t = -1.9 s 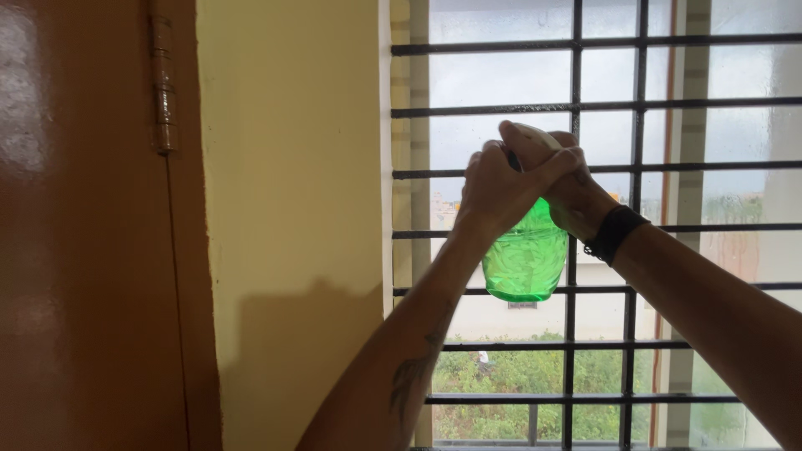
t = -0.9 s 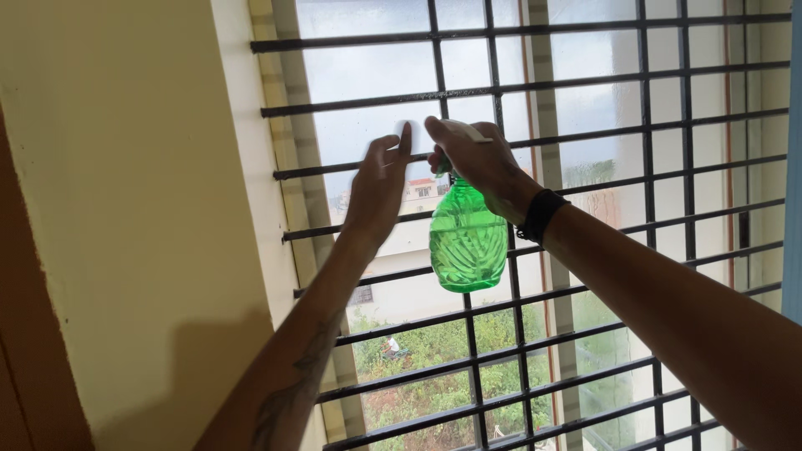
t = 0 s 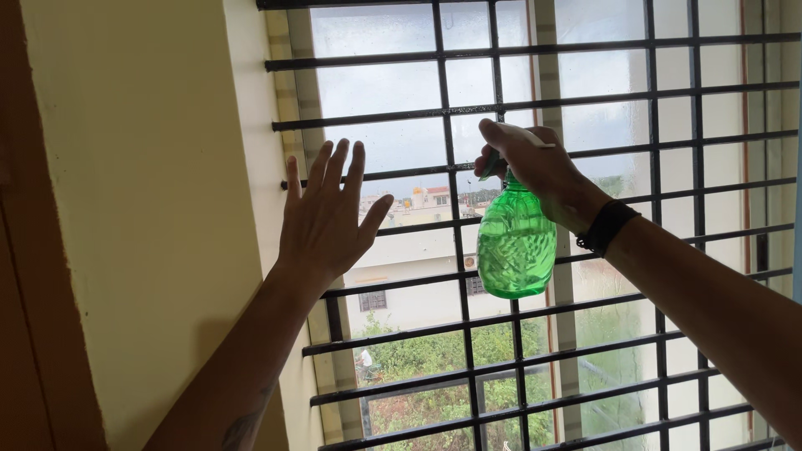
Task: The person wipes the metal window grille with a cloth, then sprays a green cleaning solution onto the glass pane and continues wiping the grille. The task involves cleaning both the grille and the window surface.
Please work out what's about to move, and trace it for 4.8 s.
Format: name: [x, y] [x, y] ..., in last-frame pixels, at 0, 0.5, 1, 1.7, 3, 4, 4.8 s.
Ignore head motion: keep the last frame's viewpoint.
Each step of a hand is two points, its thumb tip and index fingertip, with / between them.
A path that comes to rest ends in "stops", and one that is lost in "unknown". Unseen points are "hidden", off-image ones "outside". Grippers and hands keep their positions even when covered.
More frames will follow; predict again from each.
green spray bottle: [516, 229] [535, 225] [522, 225] [506, 229] [493, 231] [495, 249] [444, 280]
left hand: [387, 199]/[354, 148] [371, 205]/[346, 158] [485, 250]/[454, 215] [528, 272]/[513, 245] [518, 283]/[501, 242] [522, 300]/[503, 259] [470, 332]/[454, 291]
right hand: [486, 127]/[483, 162] [507, 126]/[499, 151] [491, 120]/[486, 155] [476, 162]/[481, 144] [464, 166]/[460, 164] [467, 186]/[467, 188] [413, 221]/[417, 209]

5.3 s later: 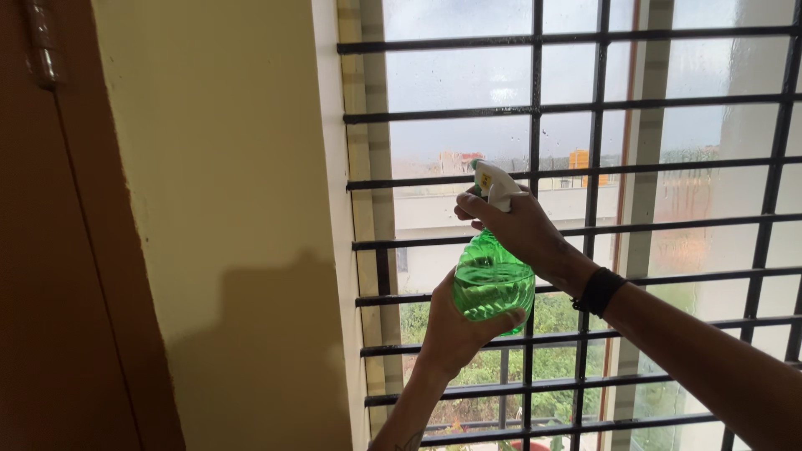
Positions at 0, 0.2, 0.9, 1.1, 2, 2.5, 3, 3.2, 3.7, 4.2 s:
green spray bottle: [494, 263] [499, 273] [501, 313] [503, 325] [499, 371] [503, 385] [502, 408] [501, 409] [502, 438] outside
left hand: [523, 314]/[505, 272] [529, 325]/[510, 283] [531, 364]/[509, 322] [530, 378]/[509, 336] [524, 426]/[507, 382] [530, 438]/[512, 394] outside/[512, 413] outside/[510, 415] outside/[513, 439] outside
right hand: [465, 199]/[462, 199] [470, 209]/[470, 208] [468, 254]/[470, 245] [469, 262]/[473, 263] [466, 311]/[473, 309] [469, 326]/[474, 328] [471, 346]/[478, 357] [472, 350]/[473, 352] [473, 376]/[480, 386] [484, 403]/[485, 402]

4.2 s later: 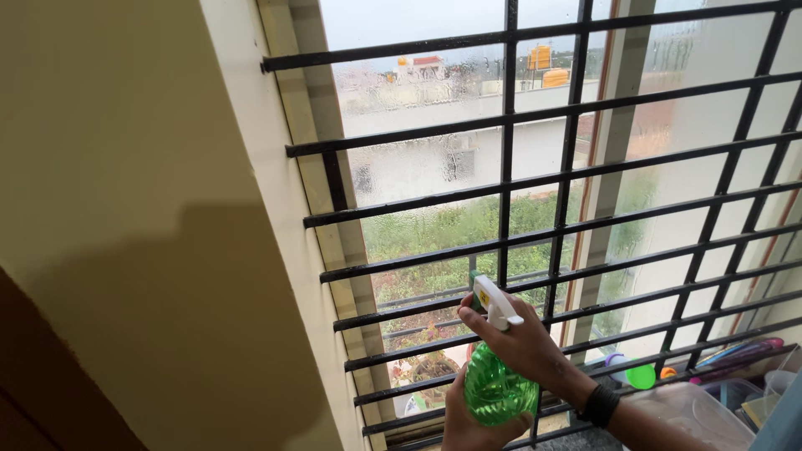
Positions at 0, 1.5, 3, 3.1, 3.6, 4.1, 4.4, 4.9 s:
green spray bottle: [499, 370] [510, 445] outside outside outside outside outside outside
left hand: [527, 414]/[508, 358] outside/[507, 428] outside outside outside outside outside outside
right hand: [465, 314]/[465, 312] [476, 388]/[476, 386] [477, 438]/[483, 440] [479, 440]/[483, 439] [491, 442]/[499, 447] [494, 435]/[500, 432] [492, 427]/[503, 430] [495, 425]/[500, 422]

